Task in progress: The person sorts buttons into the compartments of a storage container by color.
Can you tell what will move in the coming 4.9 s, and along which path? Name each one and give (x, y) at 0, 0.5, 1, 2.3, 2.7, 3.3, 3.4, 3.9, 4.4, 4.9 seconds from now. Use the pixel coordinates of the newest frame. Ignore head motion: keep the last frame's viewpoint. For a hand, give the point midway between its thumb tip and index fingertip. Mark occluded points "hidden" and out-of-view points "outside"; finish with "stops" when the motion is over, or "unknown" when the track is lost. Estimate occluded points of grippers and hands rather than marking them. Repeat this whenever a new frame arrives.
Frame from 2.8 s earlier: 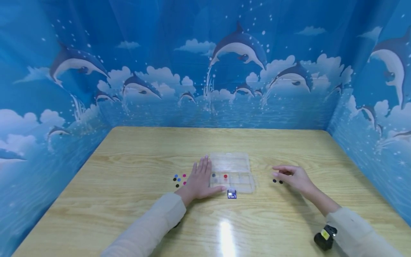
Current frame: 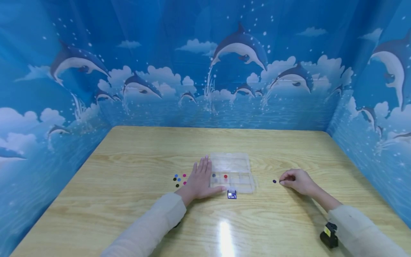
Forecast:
dark purple button: (281, 181) (281, 181) (280, 182) (281, 178) (279, 177) (275, 175) (274, 174) (272, 173) (267, 172) (261, 171)
right hand: (280, 182) (281, 182) (282, 181) (284, 177) (282, 176) (278, 175) (277, 175) (273, 173) (269, 172) (263, 170)

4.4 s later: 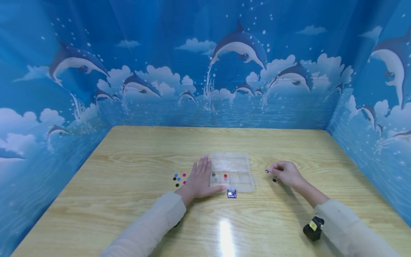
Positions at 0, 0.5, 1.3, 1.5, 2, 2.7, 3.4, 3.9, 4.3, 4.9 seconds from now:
dark purple button: (267, 171) (261, 170) (253, 170) (251, 170) (246, 170) (237, 170) (235, 171) (232, 175) stops
right hand: (269, 171) (263, 169) (255, 169) (253, 169) (248, 168) (239, 170) (237, 170) (237, 171) (238, 171) (242, 169)

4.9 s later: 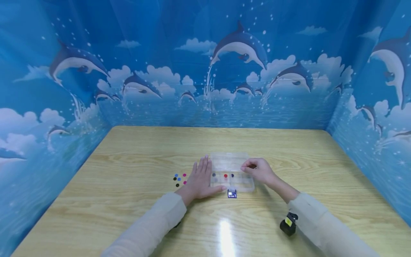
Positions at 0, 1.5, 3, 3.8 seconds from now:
right hand: (242, 169) (252, 168) (265, 173) (271, 175)

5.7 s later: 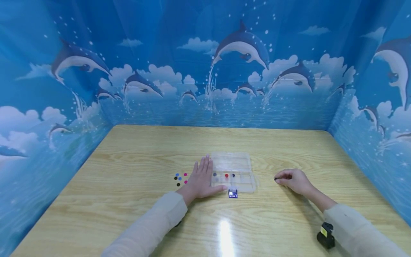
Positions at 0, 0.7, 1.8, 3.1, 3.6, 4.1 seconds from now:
dark purple button: (275, 179) (277, 179) (273, 178) (265, 175) (262, 173) (258, 171)
right hand: (275, 179) (276, 180) (274, 178) (267, 174) (264, 172) (259, 170)

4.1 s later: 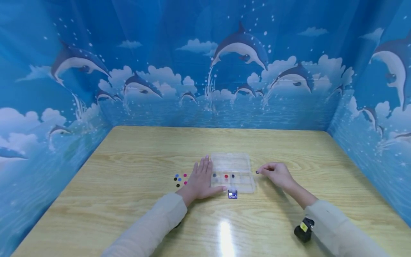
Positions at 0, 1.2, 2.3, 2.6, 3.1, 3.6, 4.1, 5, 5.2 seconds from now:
dark purple button: (258, 172) (242, 171) (238, 174) (237, 176) (237, 180) stops
right hand: (259, 170) (244, 170) (239, 173) (238, 174) (239, 172) (247, 163) (248, 168) (244, 172) (243, 173)

